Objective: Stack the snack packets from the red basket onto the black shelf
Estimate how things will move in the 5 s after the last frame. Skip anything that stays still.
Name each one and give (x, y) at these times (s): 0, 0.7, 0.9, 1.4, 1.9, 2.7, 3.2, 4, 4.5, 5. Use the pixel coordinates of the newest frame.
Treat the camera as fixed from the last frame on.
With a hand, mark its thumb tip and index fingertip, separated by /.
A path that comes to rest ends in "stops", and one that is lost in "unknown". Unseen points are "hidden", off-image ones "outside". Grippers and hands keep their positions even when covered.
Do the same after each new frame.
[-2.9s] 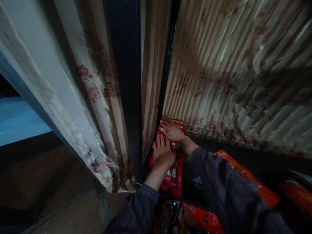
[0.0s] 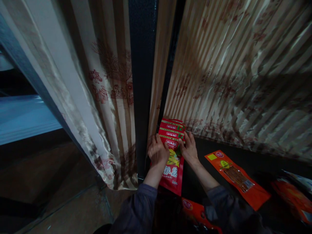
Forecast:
red snack packet with yellow fries picture: (169, 162) (166, 165) (166, 166) (167, 164) (168, 161) (167, 157) stops
left hand: (166, 145)/(159, 136) (182, 160)/(175, 146) (183, 159)/(175, 146) (180, 158)/(173, 148) (171, 181)/(166, 161) (168, 173)/(165, 157) (167, 173)/(165, 158) (168, 171)/(167, 157) stops

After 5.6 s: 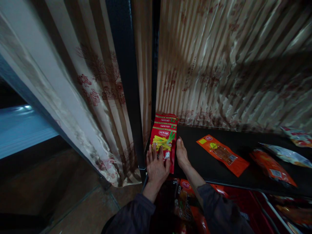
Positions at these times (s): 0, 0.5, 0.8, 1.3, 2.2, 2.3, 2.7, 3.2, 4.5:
right hand: (179, 138)/(179, 137) (172, 141)/(177, 135) (171, 142)/(173, 135) (172, 149)/(170, 148) (175, 141)/(174, 138) (175, 141)/(174, 138) (181, 131)/(176, 131) (181, 127)/(172, 130) (155, 127)/(157, 124)

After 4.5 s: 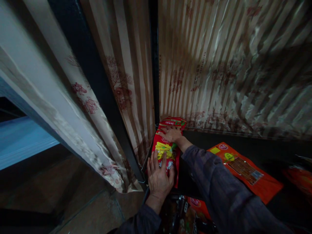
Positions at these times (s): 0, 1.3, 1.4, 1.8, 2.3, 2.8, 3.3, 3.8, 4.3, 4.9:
flat orange snack packet with yellow label: (245, 170) (245, 170) (245, 170) (245, 170) (245, 170) (245, 170) (245, 170) (241, 166) (232, 188) (224, 194)
left hand: (169, 166)/(166, 153) (169, 165)/(165, 153) (169, 165)/(165, 154) (166, 166)/(164, 153) outside outside (251, 231)/(259, 227) (249, 187)/(236, 175) (222, 197)/(213, 183) (215, 204)/(205, 194)
right hand: (158, 132)/(161, 129) (156, 133)/(157, 124) (159, 135)/(161, 127) (173, 190)/(167, 175) outside outside outside/(251, 213) (248, 184)/(242, 173) (239, 216)/(233, 196) (237, 230)/(227, 208)

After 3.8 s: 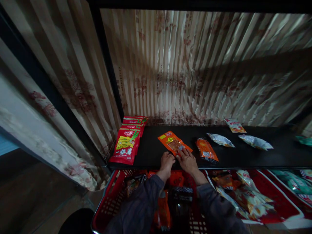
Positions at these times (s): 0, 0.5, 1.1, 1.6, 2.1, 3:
flat orange snack packet with yellow label: (175, 145) (167, 158) (161, 162) (160, 164) (159, 166) (162, 167)
left hand: (175, 156)/(171, 151) (161, 165)/(158, 159) (156, 170)/(151, 166) (155, 173)/(153, 171) (153, 175)/(151, 175) (156, 174)/(155, 173)
right hand: (178, 155)/(178, 150) (168, 173)/(168, 164) (164, 180)/(163, 171) (169, 174)/(170, 167) stops

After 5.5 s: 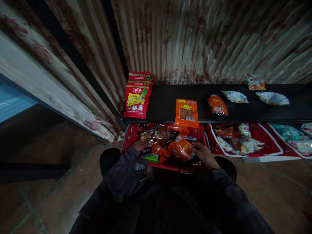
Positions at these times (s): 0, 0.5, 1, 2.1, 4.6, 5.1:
dark brown potato slice packet with checkered edge: (191, 141) (191, 141) (191, 141) (191, 141) (157, 149) (157, 162)
puffy orange snack packet: (181, 149) (170, 150) (150, 153) hidden hidden hidden
left hand: (150, 142)/(148, 143) (161, 141)/(160, 141) (133, 142)/(134, 142) (172, 155)/(176, 151) unknown
right hand: (189, 147)/(190, 145) (176, 151)/(176, 147) (161, 155)/(159, 150) (189, 142)/(191, 135) (169, 143)/(170, 135) (168, 144)/(164, 141)

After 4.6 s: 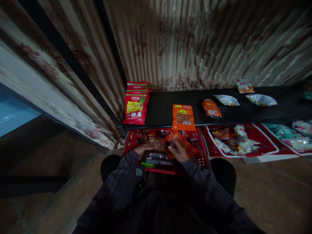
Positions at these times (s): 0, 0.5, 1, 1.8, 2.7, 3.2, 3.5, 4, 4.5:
dark brown potato slice packet with checkered edge: (157, 153) (157, 165) (164, 145) (166, 153) (167, 146) (166, 144) (164, 140) (164, 137) (166, 134)
right hand: (169, 147)/(169, 139) (168, 148)/(164, 145) (176, 145)/(175, 142) (178, 144)/(176, 140) (178, 136)/(179, 136) (177, 133)/(178, 134) (175, 139)/(175, 137) (175, 140)/(178, 141) (178, 137)/(181, 138)

